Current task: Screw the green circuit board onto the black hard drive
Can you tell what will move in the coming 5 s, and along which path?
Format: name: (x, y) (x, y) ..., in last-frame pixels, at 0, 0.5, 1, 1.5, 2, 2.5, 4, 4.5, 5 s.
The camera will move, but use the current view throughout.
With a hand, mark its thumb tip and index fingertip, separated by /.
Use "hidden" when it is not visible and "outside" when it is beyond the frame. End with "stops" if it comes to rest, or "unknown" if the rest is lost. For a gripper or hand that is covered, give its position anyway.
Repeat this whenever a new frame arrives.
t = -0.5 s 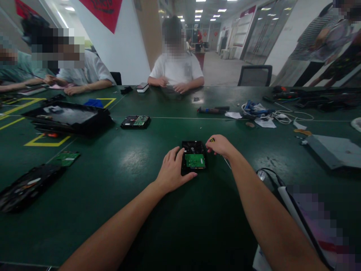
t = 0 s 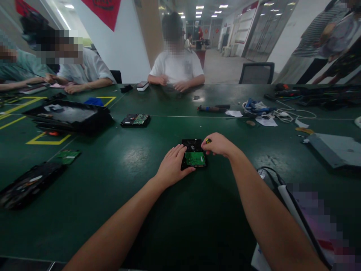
black and yellow screwdriver: (209, 142) (207, 142) (204, 143) (202, 144) (202, 146) (202, 146) (206, 131) stops
left hand: (194, 168)/(188, 147) (202, 170)/(193, 143) (198, 162)/(195, 145) (198, 163)/(195, 148) stops
right hand: (203, 147)/(202, 148) (204, 148)/(201, 147) (203, 149)/(199, 148) (200, 149)/(198, 150) (199, 151)/(197, 151) (199, 150)/(198, 151) (199, 131)/(203, 130) (198, 132)/(201, 130) (198, 133)/(200, 132)

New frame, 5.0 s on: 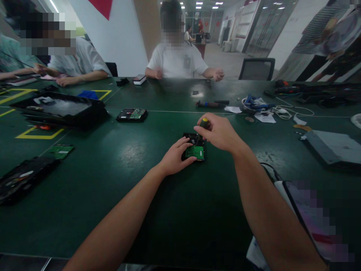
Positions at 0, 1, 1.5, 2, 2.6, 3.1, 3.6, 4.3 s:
black and yellow screwdriver: (203, 126) (202, 128) (205, 127) (204, 128) (205, 127) (207, 129) (197, 132) (199, 133)
right hand: (196, 128)/(199, 127) (197, 129)/(197, 126) (200, 126)/(205, 127) (198, 128)/(202, 127) (202, 130)/(202, 124) (203, 128)/(205, 125) (194, 122)/(194, 125) (197, 123)/(190, 125)

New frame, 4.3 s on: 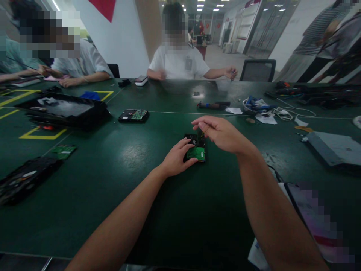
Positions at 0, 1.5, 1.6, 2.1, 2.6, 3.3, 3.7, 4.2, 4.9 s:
right hand: (199, 124)/(192, 126) (202, 119)/(201, 125) (202, 118)/(198, 124) (201, 122)/(201, 127) (198, 123)/(197, 126) (199, 123)/(200, 126) (201, 119)/(195, 122) (202, 118)/(196, 125) (201, 119)/(195, 121)

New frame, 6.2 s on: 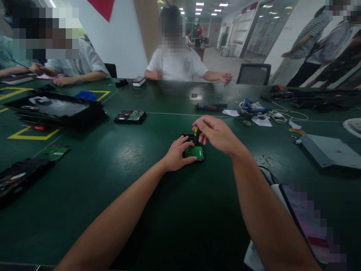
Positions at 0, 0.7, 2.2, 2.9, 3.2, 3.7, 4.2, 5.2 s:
right hand: (196, 122)/(194, 128) (195, 121)/(193, 126) (200, 117)/(198, 122) (201, 117)/(199, 122) (200, 119)/(199, 122) (201, 117)/(197, 121) (201, 117)/(201, 122) (199, 118)/(195, 121)

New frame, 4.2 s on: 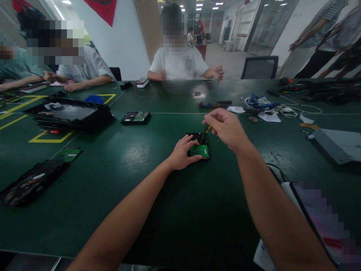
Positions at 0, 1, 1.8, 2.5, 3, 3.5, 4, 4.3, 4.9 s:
right hand: (205, 116)/(205, 121) (203, 117)/(199, 120) (200, 120)/(203, 125) (199, 123)/(203, 126) (203, 118)/(198, 122) (203, 117)/(202, 124) (202, 120)/(205, 125) (203, 117)/(199, 123) (203, 118)/(202, 123)

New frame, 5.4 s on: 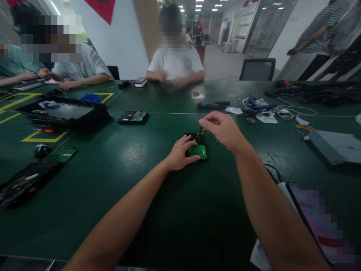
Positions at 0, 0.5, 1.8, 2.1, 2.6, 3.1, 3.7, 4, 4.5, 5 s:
right hand: (200, 120)/(202, 123) (203, 118)/(198, 120) (203, 117)/(199, 118) (201, 120)/(206, 121) (200, 122)/(205, 116) (202, 124)/(206, 117) (203, 123)/(206, 117) (203, 123)/(206, 118) (204, 123)/(203, 118) (204, 123)/(201, 119)

